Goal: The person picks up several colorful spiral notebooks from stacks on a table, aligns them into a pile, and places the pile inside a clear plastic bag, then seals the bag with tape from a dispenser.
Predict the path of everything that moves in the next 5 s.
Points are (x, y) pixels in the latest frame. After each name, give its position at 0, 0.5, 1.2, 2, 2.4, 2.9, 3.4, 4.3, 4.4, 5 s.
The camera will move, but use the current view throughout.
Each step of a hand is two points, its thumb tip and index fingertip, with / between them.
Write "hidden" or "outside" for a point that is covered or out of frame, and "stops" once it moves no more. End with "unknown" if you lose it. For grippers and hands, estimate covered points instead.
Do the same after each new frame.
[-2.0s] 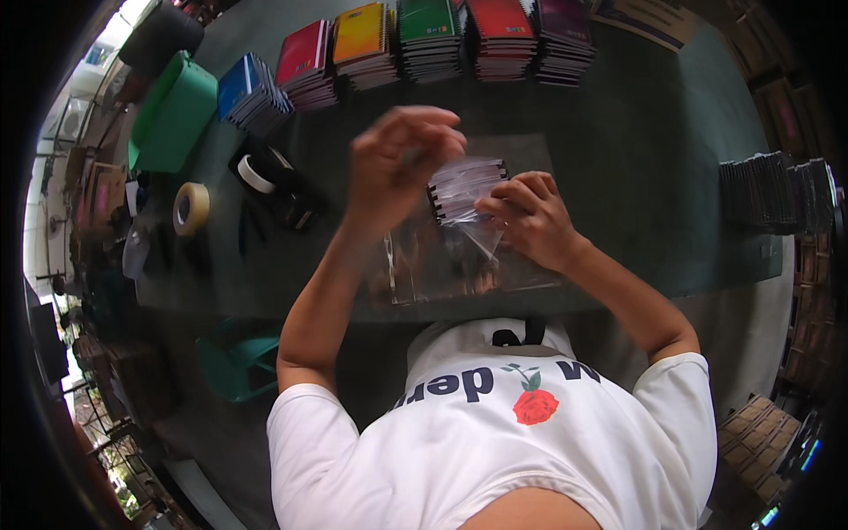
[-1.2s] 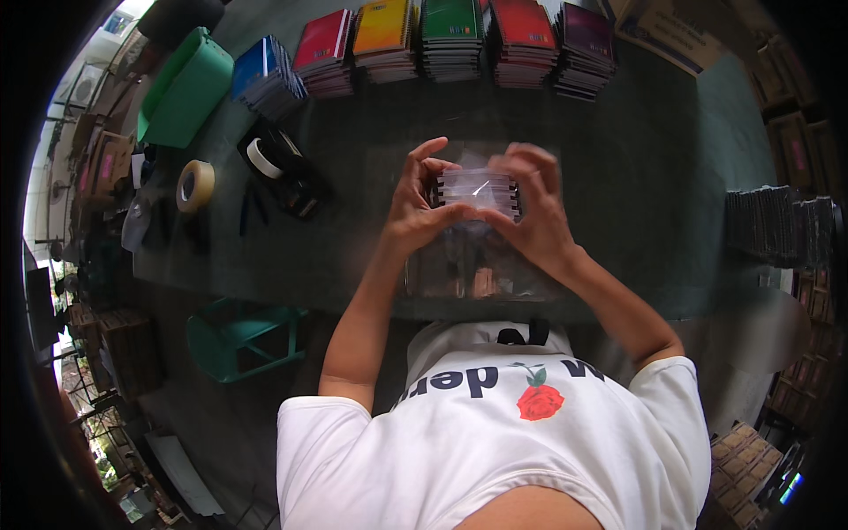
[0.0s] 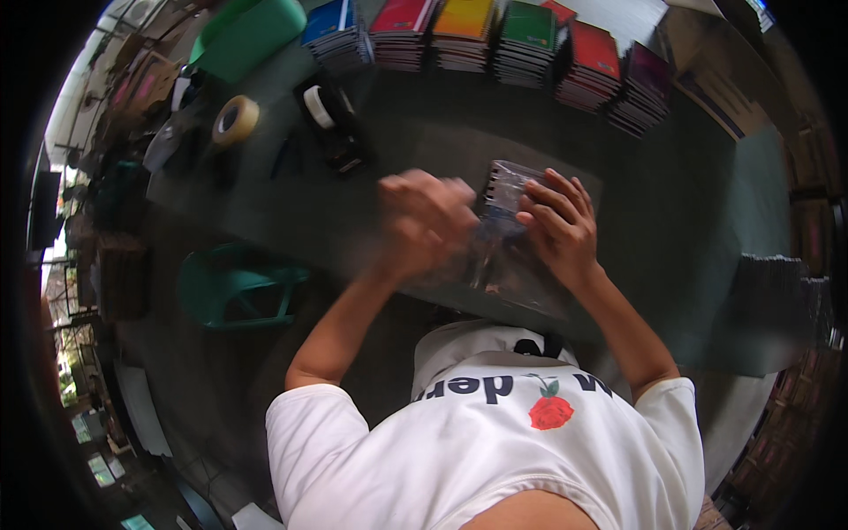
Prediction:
plastic-wrapped notebook bundle: (517, 199) (507, 211) (524, 212) (630, 216) (733, 282) (807, 258) (795, 281) (808, 278) stops
blue spiral notebook: (327, 19) (327, 19) (327, 19) (327, 19) (327, 19) (327, 19) (325, 19) (475, 128) (481, 131) (475, 150)
left hand: (462, 214)/(464, 199) (330, 146)/(333, 158) (510, 204)/(496, 219) (560, 229)/(566, 180) (586, 261)/(600, 245) (565, 239)/(571, 228) (354, 41)/(353, 34) (395, 124)/(397, 120) (416, 135)/(420, 132) (454, 145)/(458, 141)
right hand: (524, 217)/(524, 202) (521, 212)/(529, 204) (515, 222)/(519, 206) (592, 241)/(599, 190) (674, 302)/(707, 275) (783, 277)/(807, 260) (765, 253)/(777, 242) (486, 113)/(473, 112) (492, 116)/(475, 112) (480, 148)/(477, 144)

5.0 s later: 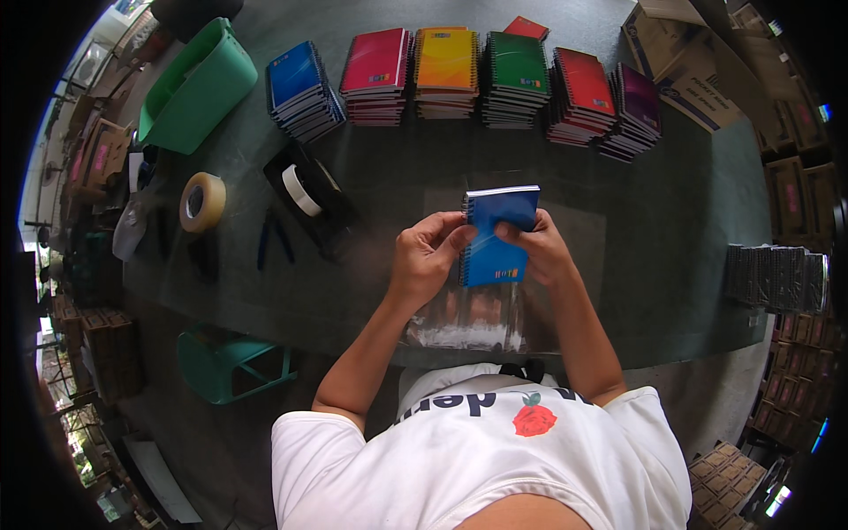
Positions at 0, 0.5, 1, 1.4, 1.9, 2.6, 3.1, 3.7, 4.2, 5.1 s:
blue spiral notebook: (498, 236) (499, 219) (501, 210) (490, 232) hidden hidden hidden hidden hidden hidden
pink spiral notebook: (375, 60) (379, 59) (515, 131) (517, 194) (522, 154) (548, 152) (553, 154) hidden hidden hidden
pink spiral notebook: hidden hidden (393, 51) (383, 53) (519, 207) (517, 209) (522, 206) (564, 272) (595, 258) hidden
yellow spiral notebook: (445, 58) (445, 58) (445, 58) (445, 58) (444, 52) (549, 203) (553, 205) (575, 207) hidden hidden
yellow spiral notebook: hidden hidden hidden hidden hidden (449, 56) (508, 95) (590, 238) (599, 234) (582, 212)
green spiral notebook: (517, 64) (517, 64) (517, 64) (517, 64) (517, 64) (517, 64) (517, 64) (641, 188) (630, 249) (625, 216)
red spiral notebook: (583, 81) (583, 81) (583, 81) (583, 81) (583, 81) (583, 81) (583, 81) (583, 81) (624, 141) (602, 262)
left hand: (473, 230)/(471, 217) (374, 85)/(374, 62) (448, 122)/(475, 110) (383, 77)/(394, 68) (456, 82)/(461, 64) (453, 84)/(455, 77) (508, 127)/(502, 127) (585, 158)/(609, 157) (603, 163)/(605, 154) (640, 107)/(642, 98)
right hand: (499, 228)/(490, 217) (504, 208)/(496, 205) (549, 160)/(496, 182) (531, 194)/(512, 193) (535, 184)/(520, 187) (562, 194)/(545, 195) (575, 185)/(548, 179) (632, 220)/(592, 215) (648, 231)/(625, 217) (632, 218)/(611, 211)

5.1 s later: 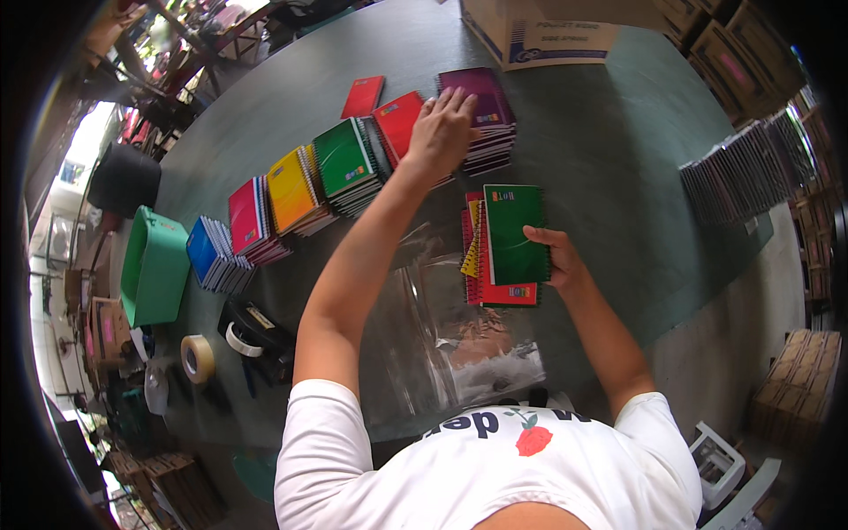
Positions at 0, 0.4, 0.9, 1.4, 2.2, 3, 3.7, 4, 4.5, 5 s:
blue spiral notebook: hidden hidden hidden (468, 393) (437, 387) (440, 335) stops
yellow spiral notebook: (472, 252) (514, 256) hidden hidden hidden hidden hidden hidden hidden hidden
green spiral notebook: (515, 233) (570, 191) hidden hidden hidden hidden hidden hidden hidden hidden
red spiral notebook: (507, 293) (530, 277) (554, 309) hidden hidden hidden hidden hidden hidden hidden
purple spiral notebook: (474, 98) (560, 248) (570, 291) hidden hidden hidden hidden hidden hidden hidden
purple spiral notebook: hidden (491, 95) (567, 234) (458, 365) (421, 354) hidden hidden hidden hidden hidden
clear plastic bag: hidden hidden hidden hidden (447, 347) (447, 347) (447, 347) (463, 330) (466, 333) (456, 331)
left hand: (474, 113)/(472, 102) (547, 213)/(537, 206) (553, 269)/(558, 261) (465, 392)/(443, 339) (449, 377)/(409, 338) (458, 368)/(442, 335) (513, 385)/(501, 378) (519, 353)/(516, 353) (498, 370)/(501, 369) (504, 376)/(504, 372)
right hand: (528, 229)/(507, 231) (577, 219)/(544, 218) (594, 222)/(551, 225) (500, 315)/(485, 259) (431, 396)/(441, 330) (441, 348)/(466, 320) (455, 315)/(493, 325) (562, 269)/(563, 292) (541, 336)/(547, 343) (502, 318)/(500, 319)

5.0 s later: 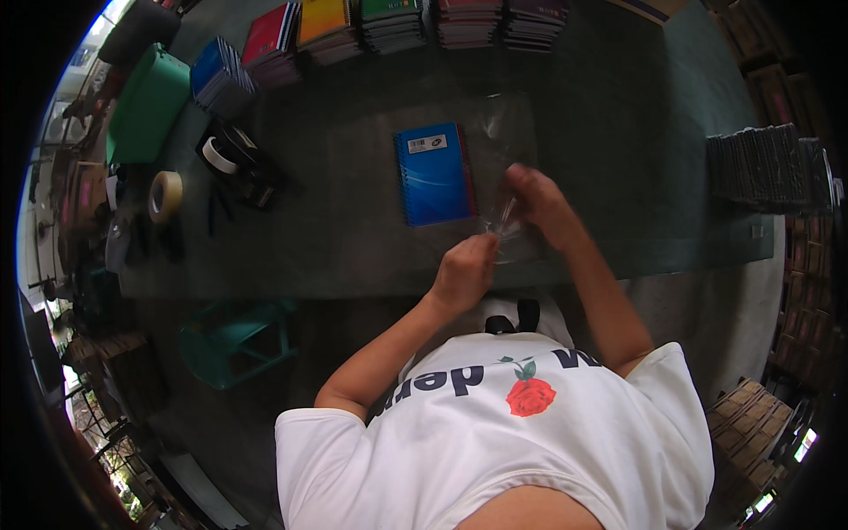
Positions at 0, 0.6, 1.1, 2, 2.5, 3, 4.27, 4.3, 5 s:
clear plastic bag: (453, 183) (439, 191) (429, 184) (429, 192) (433, 191) (431, 193) (437, 188) stops
clear plastic sheet: hidden hidden hidden (343, 215) (364, 199) (355, 199) (303, 75) stops
left hand: (494, 249)/(495, 243) (458, 100)/(455, 84) (403, 141)/(421, 129) (299, 177)/(293, 181) (344, 155)/(345, 149) (328, 154)/(318, 159) (426, 127)/(438, 117) (420, 132)/(432, 121) (397, 184)/(391, 196)
right hand: (511, 173)/(504, 183) (448, 220)/(447, 205) (449, 213)/(435, 172) (447, 209)/(429, 156) (448, 212)/(431, 160) (445, 215)/(428, 162) (449, 211)/(433, 162) (449, 211)/(433, 162) (454, 213)/(435, 155)

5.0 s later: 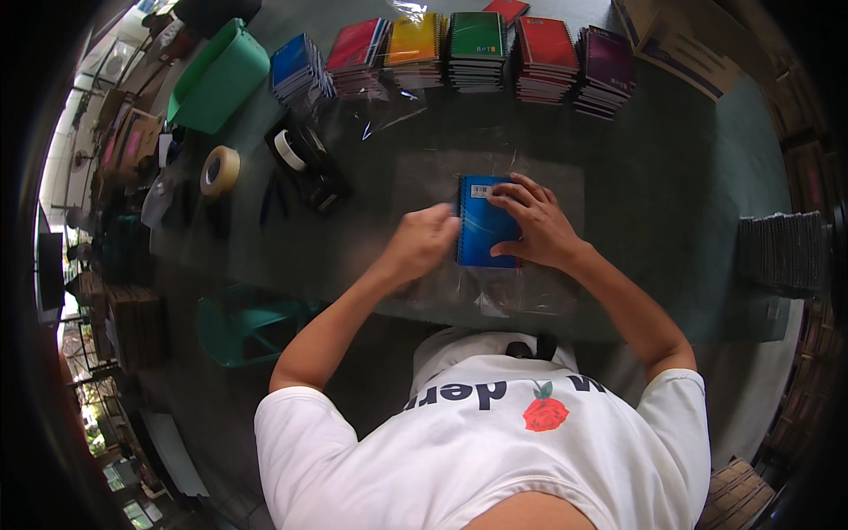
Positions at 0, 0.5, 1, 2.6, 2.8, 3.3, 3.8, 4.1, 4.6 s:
clear plastic bag: (490, 232) (505, 238) (501, 235) (499, 237) (498, 235) (496, 232) (492, 230) (489, 214) (496, 208)
left hand: (456, 221)/(447, 230) (502, 242)/(490, 238) (432, 195)/(424, 192) (325, 223)/(313, 232) (429, 180)/(420, 201) (484, 207)/(455, 198) (495, 210)/(455, 172) (491, 245)/(477, 178) (466, 235)/(457, 199)
right hand: (500, 257)/(493, 201) (492, 208)/(474, 170) (526, 239)/(516, 225) (514, 245)/(505, 176) (511, 246)/(507, 174) (508, 236)/(516, 172) (521, 216)/(521, 201) (504, 260)/(515, 189) (511, 250)/(539, 217)

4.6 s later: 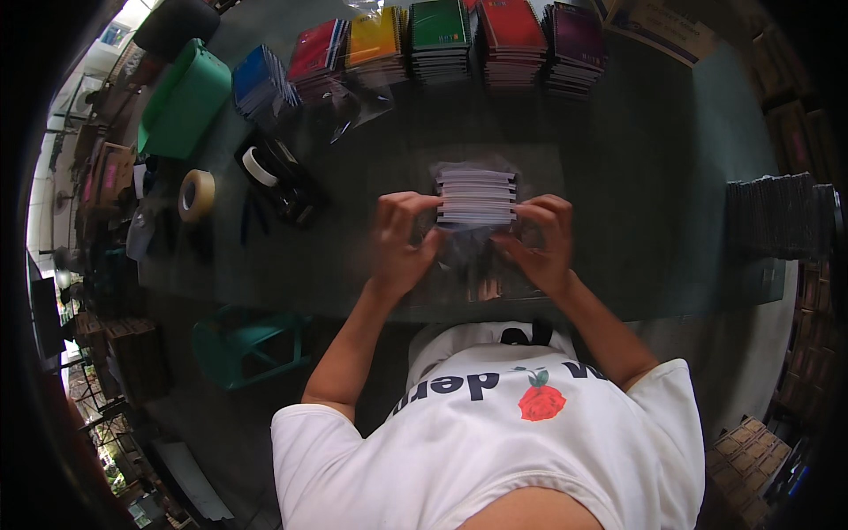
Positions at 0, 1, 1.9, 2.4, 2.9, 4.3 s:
left hand: (448, 232)/(434, 198) (450, 237)/(461, 220) (338, 227)/(344, 233) (481, 230)/(470, 240) (487, 238)/(466, 191) (444, 262)/(472, 256)
right hand: (496, 243)/(520, 206) (500, 237)/(479, 224) (486, 218)/(469, 184) (476, 208)/(458, 151) (515, 216)/(500, 133) (500, 237)/(478, 218)

